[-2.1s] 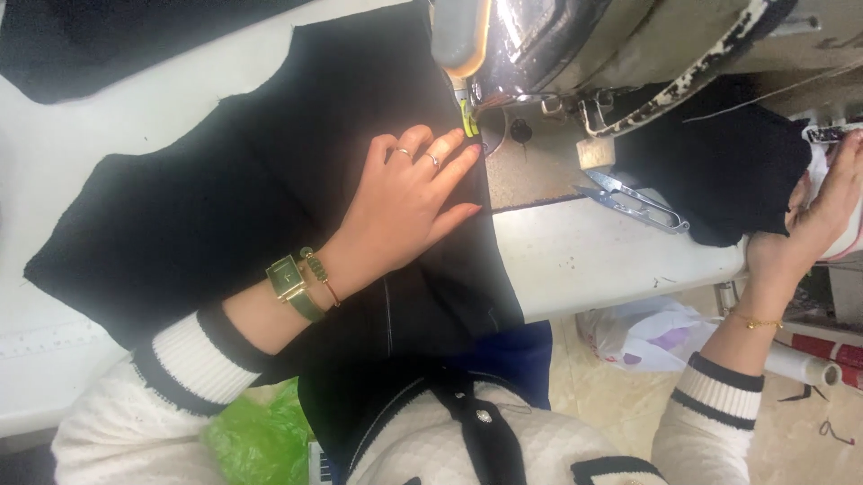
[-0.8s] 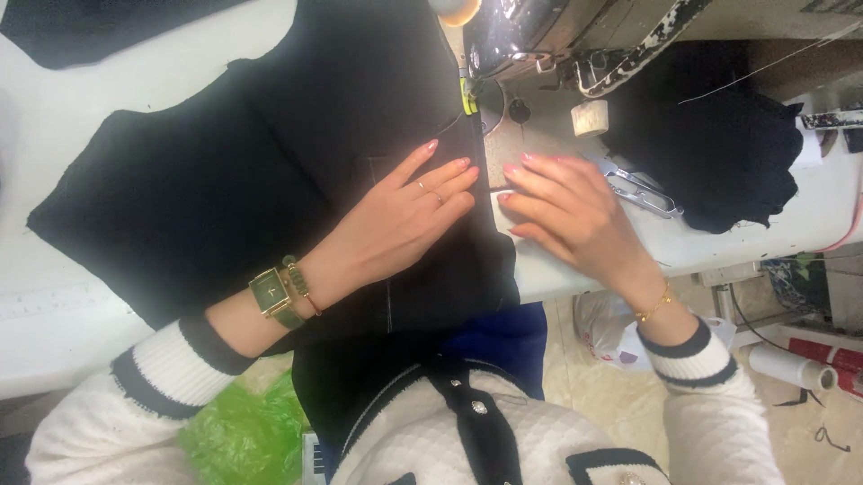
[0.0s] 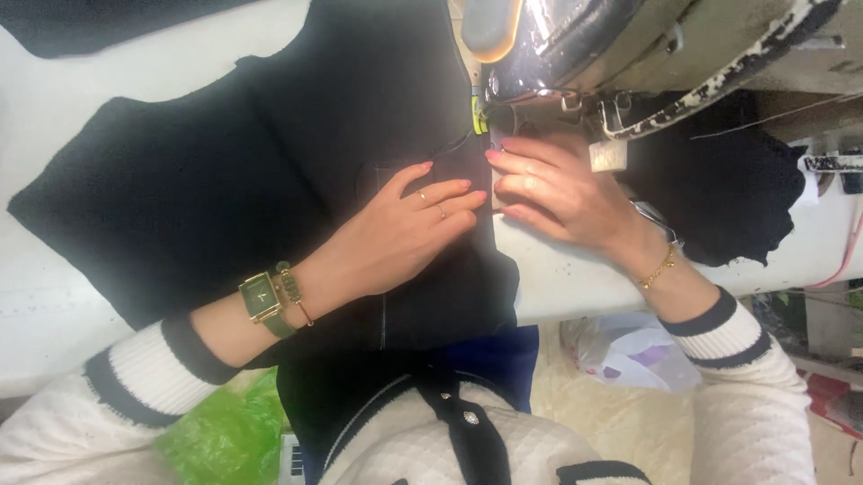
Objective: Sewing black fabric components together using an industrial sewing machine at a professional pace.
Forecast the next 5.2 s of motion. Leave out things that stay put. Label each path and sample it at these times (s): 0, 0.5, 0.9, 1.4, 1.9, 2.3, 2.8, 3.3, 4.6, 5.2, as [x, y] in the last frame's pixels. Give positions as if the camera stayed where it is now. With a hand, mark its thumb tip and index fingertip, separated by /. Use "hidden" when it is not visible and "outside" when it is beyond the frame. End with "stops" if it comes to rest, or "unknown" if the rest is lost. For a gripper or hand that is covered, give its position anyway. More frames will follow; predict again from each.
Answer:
large black garment panel: [297, 189] [295, 174] [302, 158] [301, 146] [302, 135] [290, 149] [306, 184] [320, 169] [283, 254] [266, 221]
left hand: [446, 233]/[470, 221] [445, 221]/[467, 209] [452, 204]/[468, 192] [456, 181]/[467, 171] [453, 169]/[464, 162] [454, 164]/[468, 159] [459, 354]/[474, 352] [493, 373]/[476, 345] [200, 303]/[167, 269] [143, 228]/[157, 239]
right hand: [499, 208]/[493, 184] [497, 220]/[493, 188] [496, 210]/[493, 178] [497, 206]/[492, 171] [497, 202]/[490, 156] [501, 199]/[497, 155] [595, 376]/[563, 349] [493, 351]/[502, 351] [462, 306]/[435, 223] [408, 314]/[387, 267]

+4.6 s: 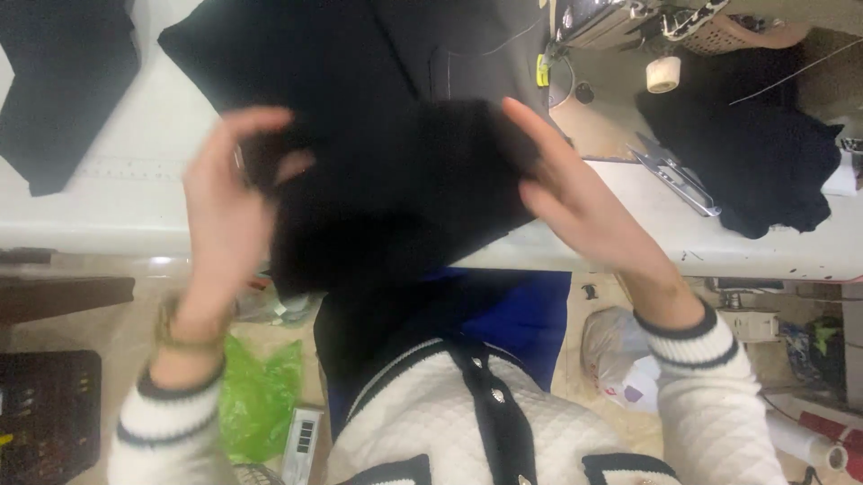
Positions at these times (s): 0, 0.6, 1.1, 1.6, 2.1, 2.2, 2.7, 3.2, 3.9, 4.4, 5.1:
large black garment panel: [384, 121] [365, 111] [365, 110] [382, 134] [376, 107] [376, 104] [374, 106] [319, 127] [311, 114] [345, 114] [398, 98]
left hand: [306, 164]/[289, 126] [268, 104]/[274, 118] [266, 102]/[270, 122] [246, 77]/[240, 85] [439, 152]/[457, 145] [436, 148]/[456, 142] [436, 165]/[457, 148] [61, 145]/[32, 153] outside outside [537, 173]/[555, 140]
right hand: [525, 187]/[512, 110] [467, 215]/[456, 167] [461, 208]/[456, 178] [608, 473]/[586, 469] [457, 179]/[465, 169] [456, 166]/[464, 157] [458, 152]/[465, 147] [399, 179]/[412, 143] [431, 98]/[436, 92] [436, 109]/[447, 99] [530, 253]/[531, 251]

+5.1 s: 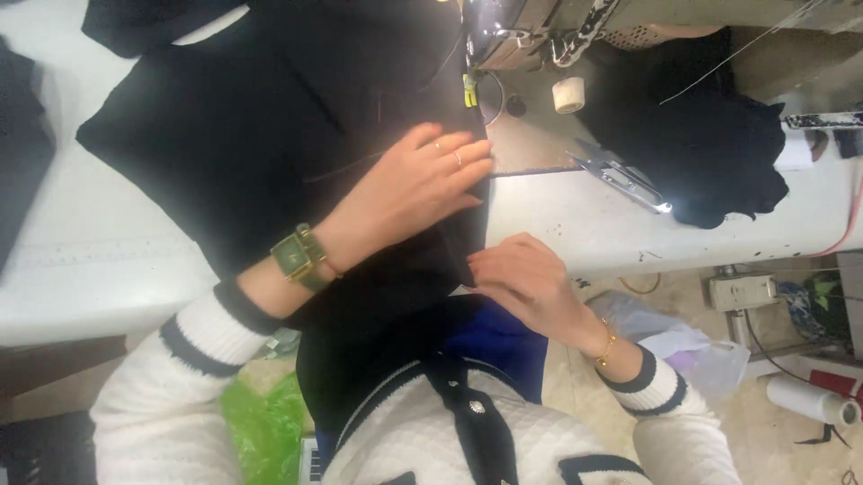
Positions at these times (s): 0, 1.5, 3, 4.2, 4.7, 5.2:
large black garment panel: [310, 148] [304, 140] [300, 142] [302, 122] [296, 122] [288, 137]
left hand: [471, 198]/[481, 164] [470, 177]/[444, 151] [460, 206]/[470, 159] [454, 174]/[468, 129] [450, 162]/[460, 116] [417, 132]/[412, 75]
right hand: [471, 284]/[472, 280] [476, 277]/[479, 284] [485, 184]/[487, 162] [479, 164]/[482, 141] [484, 160]/[486, 139] [493, 151]/[491, 137]

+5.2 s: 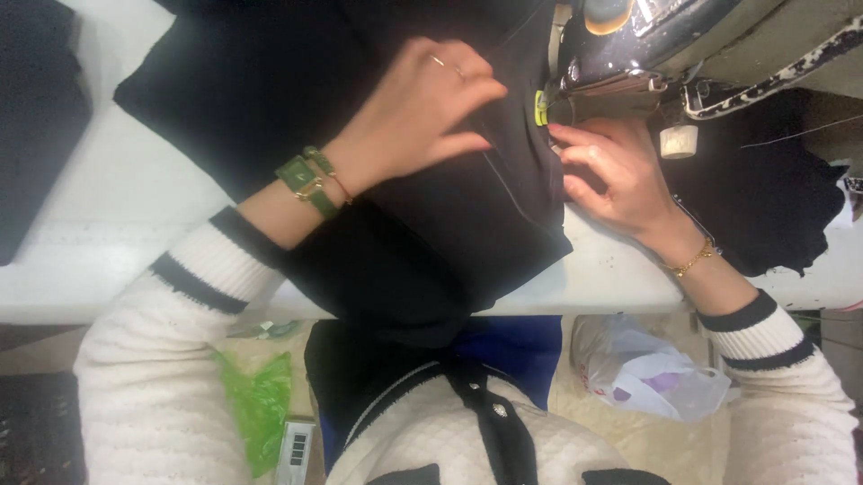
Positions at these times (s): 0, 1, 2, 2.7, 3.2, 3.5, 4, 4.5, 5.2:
large black garment panel: [351, 135] [372, 152] [385, 160] [329, 153] [293, 142] [293, 162] [296, 177] [362, 194] [387, 141]
left hand: [488, 149]/[498, 90] [479, 137]/[470, 95] [483, 146]/[474, 136] outside/[108, 18] unknown
right hand: [562, 178]/[563, 163] [484, 141]/[492, 132] [493, 145]/[489, 139] [472, 169]/[471, 154] [450, 138]/[466, 111] [451, 141]/[467, 123] [465, 133]/[477, 137] [503, 212]/[506, 206] [543, 288]/[543, 285]

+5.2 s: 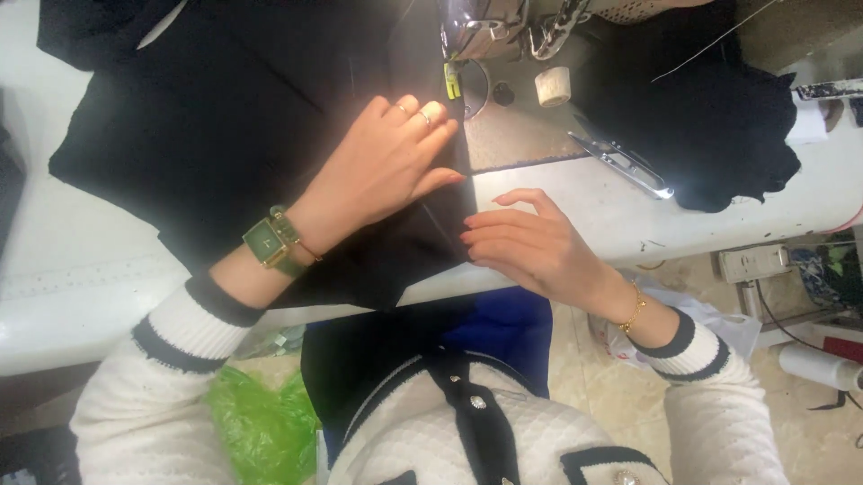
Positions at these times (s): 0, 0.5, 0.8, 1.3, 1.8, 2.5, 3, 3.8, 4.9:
large black garment panel: [283, 141] [282, 136] [281, 142] [278, 144] [274, 140] [273, 138] [272, 138] [267, 139] [260, 138]
left hand: [460, 172]/[446, 131] [456, 198]/[451, 154] [458, 228]/[456, 174] [460, 236]/[439, 192] [453, 251]/[461, 195] [450, 249]/[459, 192] [432, 257]/[463, 193] [432, 250]/[458, 188] [433, 234]/[456, 172]
right hand: [471, 258]/[469, 255] [469, 254]/[467, 253] [469, 256]/[466, 253] [468, 257]/[465, 253] [469, 254]/[468, 249] [495, 139]/[477, 113] [477, 161]/[470, 134] [481, 166]/[470, 138] [485, 172]/[477, 131]

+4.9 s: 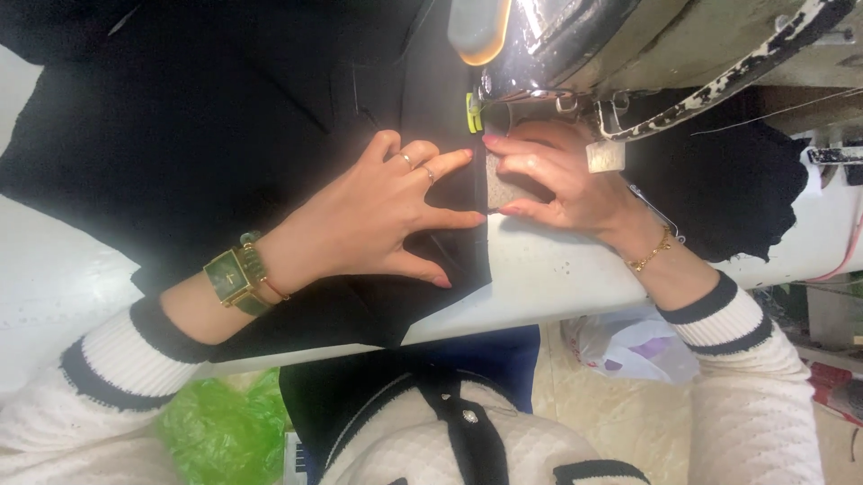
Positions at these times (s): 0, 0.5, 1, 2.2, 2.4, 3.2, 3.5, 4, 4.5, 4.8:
large black garment panel: [263, 168] [259, 165] [262, 161] [267, 140] [270, 139] [267, 139] [267, 139] [262, 121] [254, 119] [242, 127]
left hand: [451, 285]/[478, 218] [452, 282]/[478, 216] [452, 277]/[479, 210] [458, 252]/[474, 178] [458, 249]/[473, 182] [455, 248]/[472, 192] [454, 245]/[472, 188] [452, 220]/[471, 164] [450, 207]/[468, 152] [450, 204]/[466, 150]
right hand: [504, 216]/[499, 173] [496, 218]/[510, 188] [494, 215]/[507, 184] [497, 212]/[499, 168] [497, 210]/[500, 167] [503, 220]/[508, 196] [504, 215]/[514, 194] [500, 202]/[515, 185] [497, 200]/[503, 172] [493, 188]/[507, 171]

